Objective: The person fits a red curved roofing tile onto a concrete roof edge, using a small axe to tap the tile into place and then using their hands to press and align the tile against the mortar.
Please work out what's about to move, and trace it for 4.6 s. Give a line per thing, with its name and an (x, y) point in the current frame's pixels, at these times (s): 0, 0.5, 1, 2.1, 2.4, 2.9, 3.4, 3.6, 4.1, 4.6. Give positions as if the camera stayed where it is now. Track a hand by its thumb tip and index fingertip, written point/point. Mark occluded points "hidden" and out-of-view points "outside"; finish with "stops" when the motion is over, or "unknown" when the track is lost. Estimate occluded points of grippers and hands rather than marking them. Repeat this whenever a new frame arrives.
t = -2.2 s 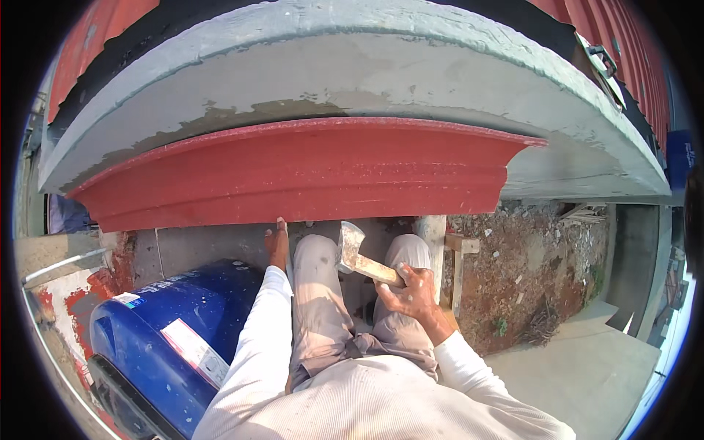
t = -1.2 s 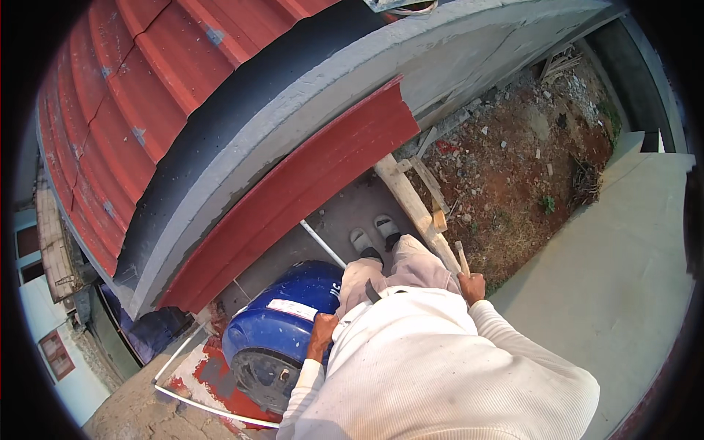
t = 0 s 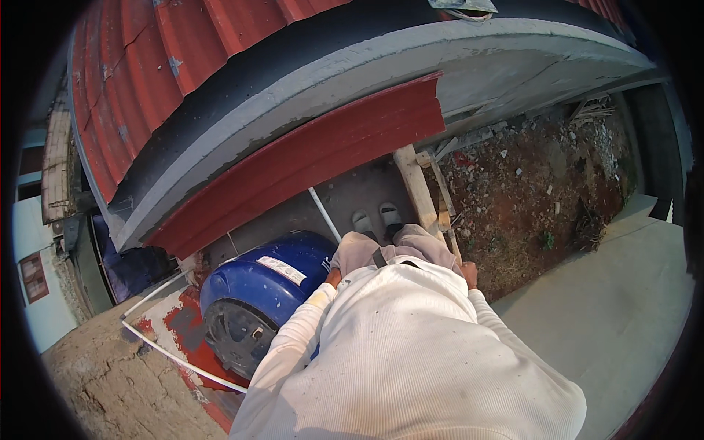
small axe with wooden handle: (455, 249) (462, 237) (469, 227) (463, 233) (472, 236) (454, 234) (428, 191) (419, 160) (421, 157) (432, 152)
bunch of metal nails: hidden hidden hidden (336, 294) (309, 284) (322, 271) (327, 253) (327, 240) (361, 206) (360, 197)
left hand: (347, 265)/(344, 261) (373, 257)/(369, 251) (349, 295)/(352, 285) (334, 302)/(333, 306) (310, 284)/(317, 286) (327, 269)/(335, 273) (332, 250)/(337, 257) (331, 238)/(335, 245) (364, 205)/(364, 210) (349, 243)/(344, 242)
right hand: (452, 258)/(458, 264) (455, 255)/(462, 260) (464, 239)/(474, 247) (465, 249)/(472, 254) (474, 254)/(478, 257) (451, 245)/(464, 251) (432, 202)/(438, 195) (422, 167)/(424, 158) (422, 160)/(421, 152) (426, 154)/(432, 151)

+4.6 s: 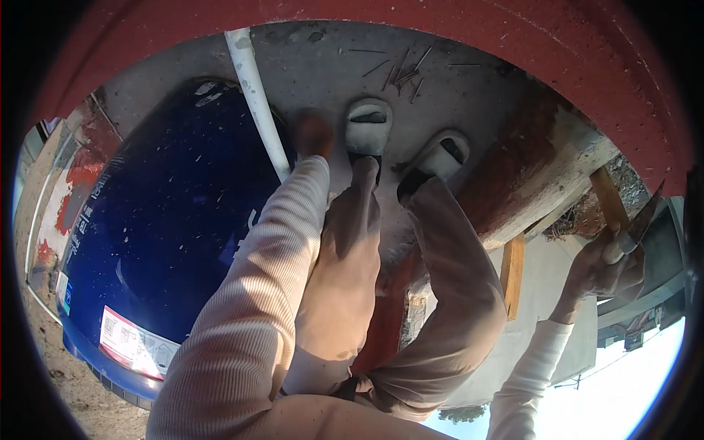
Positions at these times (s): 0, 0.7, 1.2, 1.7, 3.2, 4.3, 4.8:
small axe with wooden handle: (625, 242) (616, 231) (612, 240) (604, 245) (593, 203) (599, 199) (682, 265)
left hand: (322, 120)/(313, 115) (351, 80)/(347, 71) (372, 59)/(363, 55) (384, 66)/(377, 63) (352, 55)/(346, 50) outside outside
right hand: (616, 217)/(626, 235) (615, 216)/(626, 223) (614, 217)/(626, 218) (614, 214)/(625, 236) (609, 212)/(624, 222) (600, 222)/(612, 222) (665, 272)/(655, 261)

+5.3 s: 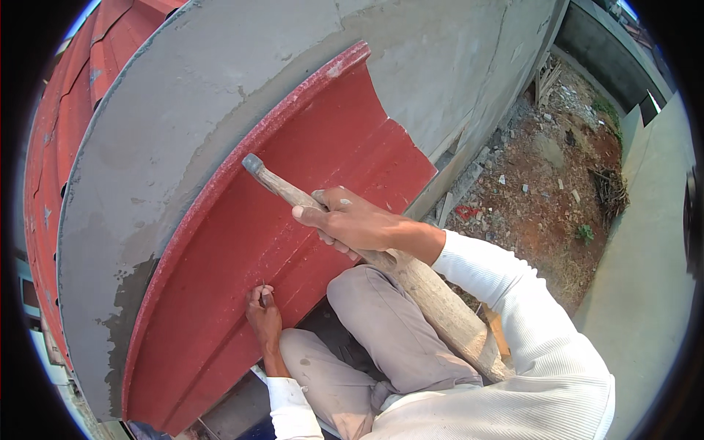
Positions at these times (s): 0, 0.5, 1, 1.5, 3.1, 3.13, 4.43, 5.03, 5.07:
red curved roofing tile: (264, 242) (264, 242) (264, 242) (264, 242) (249, 277) (249, 278) (237, 297) stops
small axe with wooden handle: (295, 198) (287, 191) (298, 210) (305, 196) (264, 258) (264, 261) (300, 279) stops
single metal nail: (264, 285) (216, 245) (206, 220) (210, 208) hidden hidden hidden hidden hidden
left hand: (265, 288)/(269, 288) (221, 248)/(231, 244) (206, 224)/(214, 218) (212, 220)/(221, 211) (243, 360)/(254, 361) (243, 360)/(253, 361) (244, 367)/(250, 365) stops
right hand: (295, 205)/(318, 224) (287, 201)/(307, 217) (314, 230)/(329, 236) (312, 214)/(318, 199) (269, 263)/(264, 243) (269, 265)/(264, 246) (305, 287)/(305, 266) stops

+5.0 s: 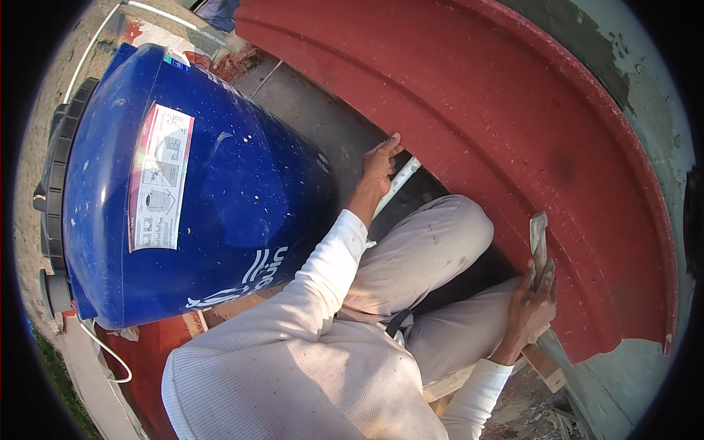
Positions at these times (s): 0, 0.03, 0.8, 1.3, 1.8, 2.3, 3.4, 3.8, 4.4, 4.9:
red curved roofing tile: (489, 126) (489, 126) (492, 136) (498, 149) (516, 166) (532, 160) (456, 92) (441, 78) (427, 85) (428, 91)
small axe with wooden handle: (539, 253) (539, 253) (535, 250) (529, 253) (524, 242) (523, 241) (614, 158) (609, 167) (589, 187) (586, 183)
left hand: (399, 132)/(397, 138) (398, 130)/(396, 137) (395, 121)/(394, 131) (396, 118)/(399, 131) (384, 112)/(388, 125) (387, 112)/(390, 125) (404, 128)/(406, 136) (404, 128)/(406, 138) (402, 126)/(403, 140) outside/(398, 21)
right hand: (535, 262)/(551, 257) (535, 261)/(551, 257) (532, 261)/(548, 256) (530, 268)/(547, 259) (522, 267)/(544, 255) (518, 265)/(542, 254) (627, 175)/(645, 150) (627, 189)/(643, 166) (608, 205)/(620, 198) (606, 214)/(620, 198)

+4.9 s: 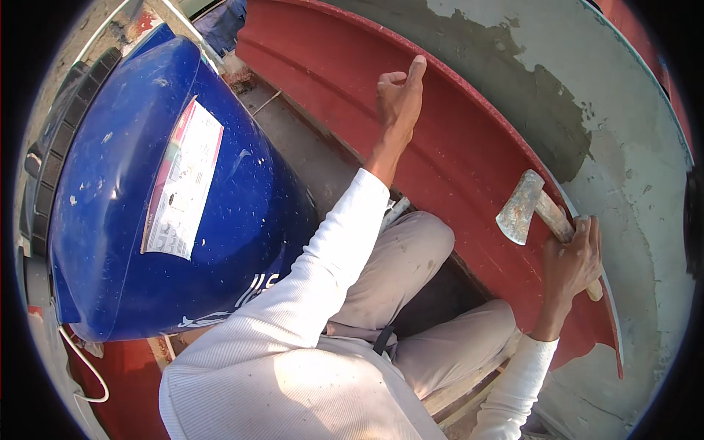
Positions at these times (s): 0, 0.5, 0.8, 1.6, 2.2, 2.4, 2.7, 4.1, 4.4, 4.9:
red curved roofing tile: (435, 143) (439, 150) (436, 149) (434, 154) (435, 154) (433, 153) (438, 152) (481, 156) (501, 171) (501, 171)
small axe with wooden handle: (549, 214) (542, 219) (535, 224) (527, 233) (528, 233) (528, 232) (537, 229) (569, 209) (650, 186) hidden
left hand: (421, 61)/(407, 76) (441, 66)/(429, 80) (434, 70)/(423, 85) (425, 78)/(416, 82) (425, 79)/(417, 83) (426, 76)/(418, 82) (437, 72)/(429, 81) (459, 54)/(446, 64) (450, 75)/(448, 78) (623, 48)/(632, 47)
right hand: (566, 236)/(577, 223) (558, 238)/(569, 224) (554, 241)/(566, 229) (543, 253)/(561, 236) (545, 251)/(560, 239) (545, 250)/(559, 239) (554, 247)/(568, 235) (588, 212)/(605, 201) (646, 207)/(650, 218) unknown

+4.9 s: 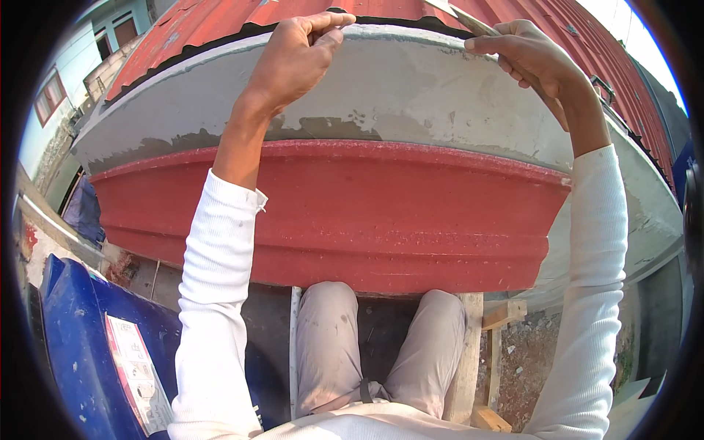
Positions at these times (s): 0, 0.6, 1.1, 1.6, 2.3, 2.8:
red curved roofing tile: (330, 214) (330, 214) (330, 214) (330, 214) (259, 215) (251, 222)
small axe with wooden handle: (479, 27) (402, 281) (375, 357) hidden hidden hidden
left hand: (338, 37)/(350, 24) (282, 203)/(284, 190) (281, 344)/(279, 342) (267, 306)/(270, 304) (252, 255)/(255, 265) (256, 253)/(257, 260)
right hand: (465, 47)/(489, 57) (398, 289)/(404, 298) (365, 340)/(368, 342) (377, 298)/(377, 299) (296, 168)/(287, 137) (265, 155)/(278, 137)

